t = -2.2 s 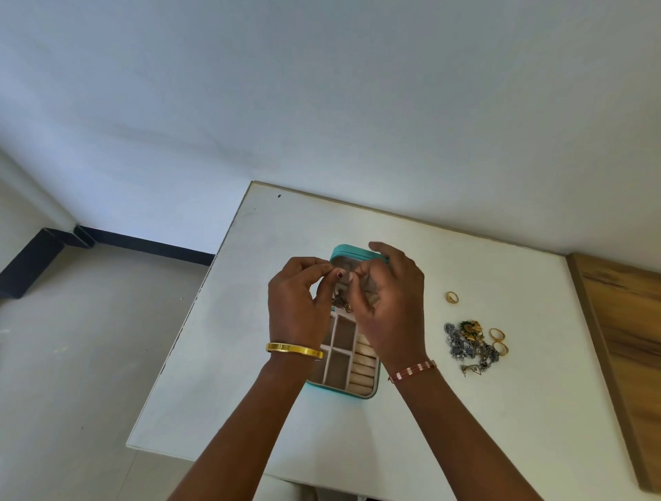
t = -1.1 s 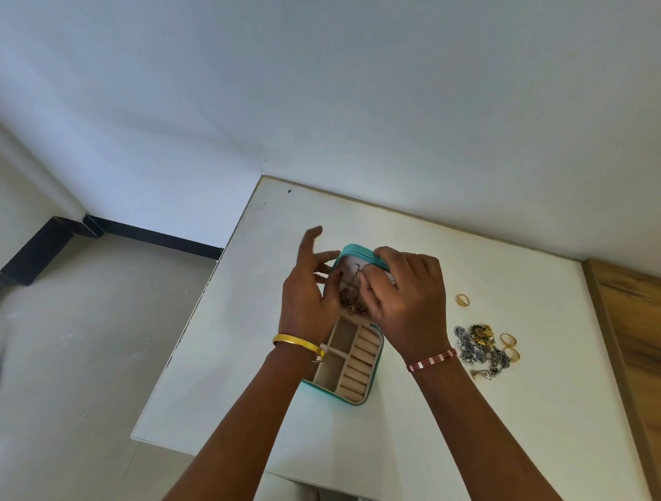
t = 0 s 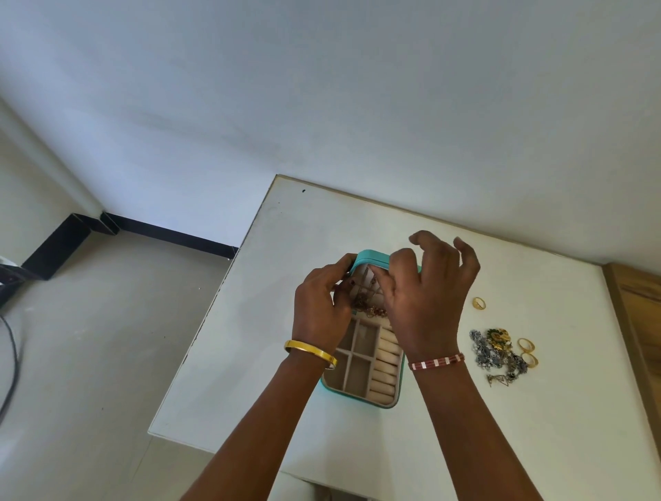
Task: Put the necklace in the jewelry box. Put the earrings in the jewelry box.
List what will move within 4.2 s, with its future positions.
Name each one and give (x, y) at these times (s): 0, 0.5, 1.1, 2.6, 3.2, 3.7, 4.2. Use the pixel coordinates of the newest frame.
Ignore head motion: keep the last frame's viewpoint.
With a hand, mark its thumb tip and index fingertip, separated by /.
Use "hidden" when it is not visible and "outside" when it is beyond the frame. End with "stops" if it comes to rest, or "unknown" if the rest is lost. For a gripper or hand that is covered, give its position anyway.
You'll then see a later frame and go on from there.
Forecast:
teal jewelry box: (367, 329) (370, 327) (374, 327) (392, 314) stops
thin chain necklace: (367, 291) (379, 282) stops
gold triangular earring: (498, 379) (498, 379) (498, 379) (498, 379) (498, 379) (492, 395) (480, 405)
left hand: (347, 281)/(348, 249) (346, 282)/(348, 250) (334, 301)/(339, 277) (353, 424)/(351, 401) (462, 415)/(475, 402) (456, 406)/(462, 390) (457, 410)/(460, 388)
right hand: (380, 256)/(402, 252) (379, 269)/(401, 257) (418, 291)/(433, 264) (441, 440)/(439, 419) (514, 414)/(512, 395) (501, 401)/(496, 391) (494, 409)/(487, 391)

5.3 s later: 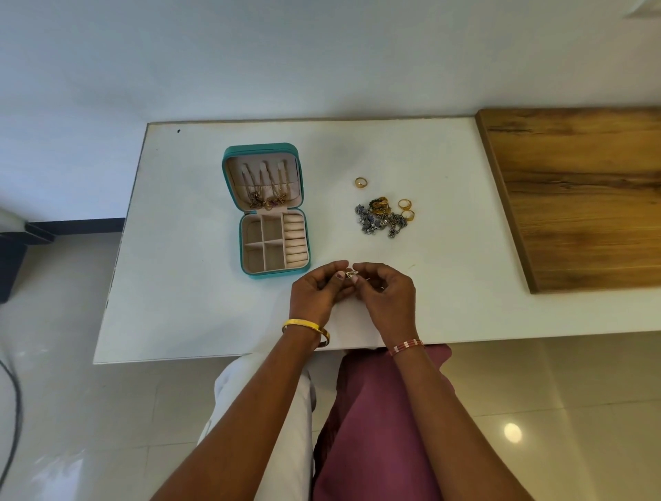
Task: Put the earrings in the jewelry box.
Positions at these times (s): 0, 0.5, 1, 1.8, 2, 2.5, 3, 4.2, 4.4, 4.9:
gold triangular earring: (351, 274) (337, 281) (265, 258) (257, 258) stops
gold triangular earring: (381, 222) (381, 222) (381, 222) (381, 222) (381, 222) (378, 236) (386, 256) (274, 262) (260, 260) (253, 254)
left hand: (343, 275)/(347, 261) (330, 280)/(332, 262) (259, 258)/(257, 240) (244, 265)/(253, 255) (305, 268)/(316, 257) (344, 265)/(355, 255) (339, 271)/(350, 263) (243, 271)/(247, 265) (229, 276)/(229, 266) (236, 277)/(236, 264)
right hand: (354, 275)/(354, 265) (338, 285)/(343, 278) (269, 260)/(270, 253) (295, 241)/(289, 234) (365, 245)/(359, 236) (378, 241)/(375, 223) (374, 255)/(378, 247) (284, 255)/(280, 247) (266, 251)/(264, 244) (251, 247)/(249, 235)

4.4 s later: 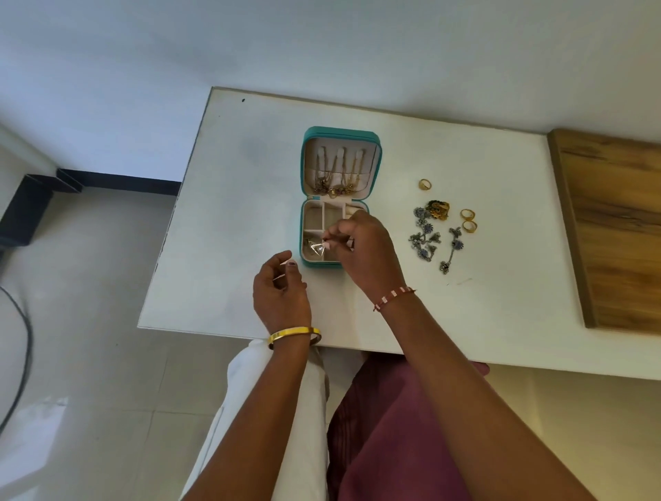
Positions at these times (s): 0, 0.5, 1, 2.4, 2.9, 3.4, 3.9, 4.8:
silver dangling earring: (452, 249) (452, 249) (452, 249) (443, 260) (438, 271) (392, 306) (380, 301) (357, 307)
left hand: (286, 260)/(287, 249) (292, 262)/(293, 249) (318, 266)/(325, 256) (374, 295)/(386, 289) (376, 296)/(389, 287) (366, 308)/(379, 302) (359, 308)/(366, 287) (341, 310)/(354, 299)
right hand: (327, 240)/(325, 232) (312, 233)/(309, 221) (393, 250)/(387, 242) (432, 279)/(429, 273) (450, 263)/(450, 259) (412, 290)/(410, 286) (401, 299)/(403, 289) (356, 306)/(355, 289)

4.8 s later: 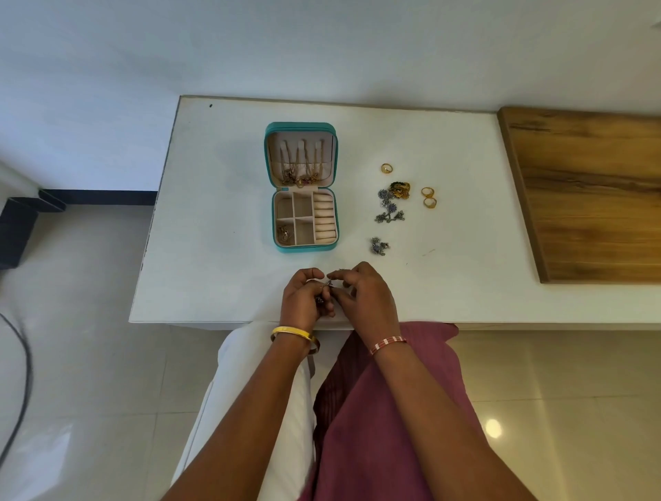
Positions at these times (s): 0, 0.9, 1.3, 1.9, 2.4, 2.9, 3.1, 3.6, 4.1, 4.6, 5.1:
silver dangling earring: (330, 283) (336, 275) (334, 274) (332, 279) (335, 283) (334, 283) (332, 282) (311, 271) (274, 220) (279, 230) (299, 240)
silver dangling earring: (379, 246) (379, 246) (379, 246) (372, 249) (367, 254) (365, 255) (363, 256) (351, 262) (313, 216) (306, 227) (306, 231)
left hand: (317, 288)/(326, 276) (328, 270)/(327, 265) (329, 272)/(334, 256) (328, 272)/(330, 259) (335, 274)/(335, 262) (334, 274)/(333, 261) (329, 273)/(328, 256) (308, 260)/(307, 243) (271, 211)/(268, 195) (275, 224)/(271, 209) (295, 236)/(283, 214)
right hand: (331, 284)/(329, 269) (344, 270)/(343, 268) (343, 268)/(342, 268) (377, 255)/(379, 252) (373, 258)/(375, 253) (363, 260)/(368, 254) (358, 261)/(361, 257) (350, 248)/(344, 243) (310, 205)/(312, 202) (304, 213)/(308, 209) (302, 231)/(303, 221)

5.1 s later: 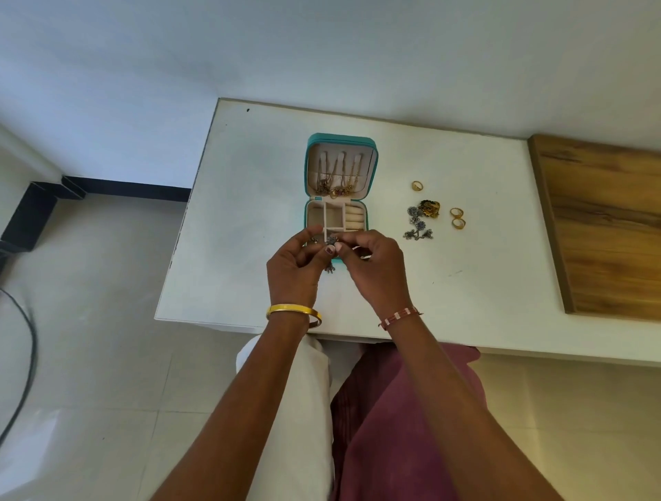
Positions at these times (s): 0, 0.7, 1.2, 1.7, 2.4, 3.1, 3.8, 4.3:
silver dangling earring: (332, 251) (341, 234) (336, 242) stops
silver dangling earring: (418, 231) (418, 231) (418, 231) (418, 231) (412, 248) (400, 272) (389, 278) (386, 289)
left hand: (331, 248)/(319, 224) (303, 263)/(304, 254) (307, 265)/(311, 256) (387, 270)/(402, 262) (380, 274)/(389, 267) (374, 278)/(386, 273) (375, 278)/(384, 269) (380, 285)/(383, 284)
right hand: (337, 243)/(338, 233) (350, 219)/(347, 218) (346, 232)/(346, 228) (427, 248)/(431, 229) (408, 288)/(411, 278) (406, 272)/(405, 255) (393, 275)/(396, 274) (391, 277)/(388, 278)

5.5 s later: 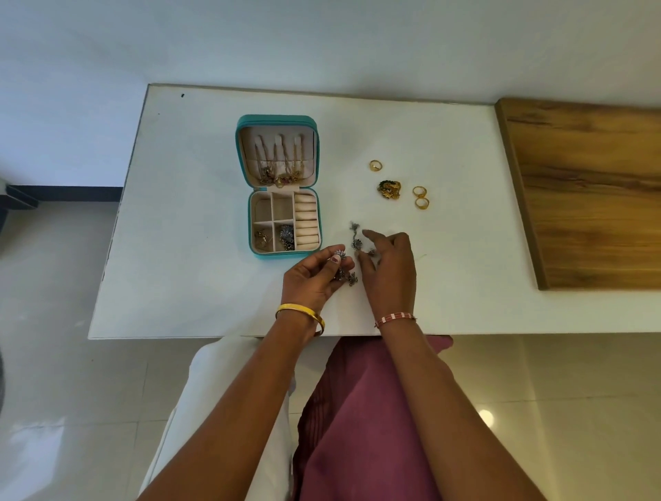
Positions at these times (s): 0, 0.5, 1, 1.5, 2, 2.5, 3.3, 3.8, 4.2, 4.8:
silver dangling earring: (345, 269) (342, 271) (312, 279) (246, 199) (255, 209) (274, 188) (281, 206) stops
silver dangling earring: (357, 240) (359, 244) (337, 256) (276, 192) (276, 204) (278, 206) (282, 210) stops
gold and dark earring bunch: (389, 189) (389, 189) (389, 189) (389, 189) (389, 189) (389, 189) (389, 189) (389, 189) (389, 190) (362, 260)
left hand: (339, 259)/(344, 247) (337, 262)/(341, 248) (306, 268)/(305, 248) (240, 181)/(239, 164) (251, 199)/(246, 186) (271, 186)/(262, 169) (253, 198)/(247, 186) (296, 215)/(301, 201) (355, 225)/(368, 214) (338, 277)/(350, 265)
right hand: (361, 248)/(366, 226) (364, 242)/(364, 235) (352, 241)/(337, 249) (280, 173)/(289, 179) (278, 185)/(290, 187) (273, 180)/(278, 168) (283, 186)/(282, 174) (358, 198)/(351, 194) (386, 195)/(390, 174) (359, 262)/(355, 238)

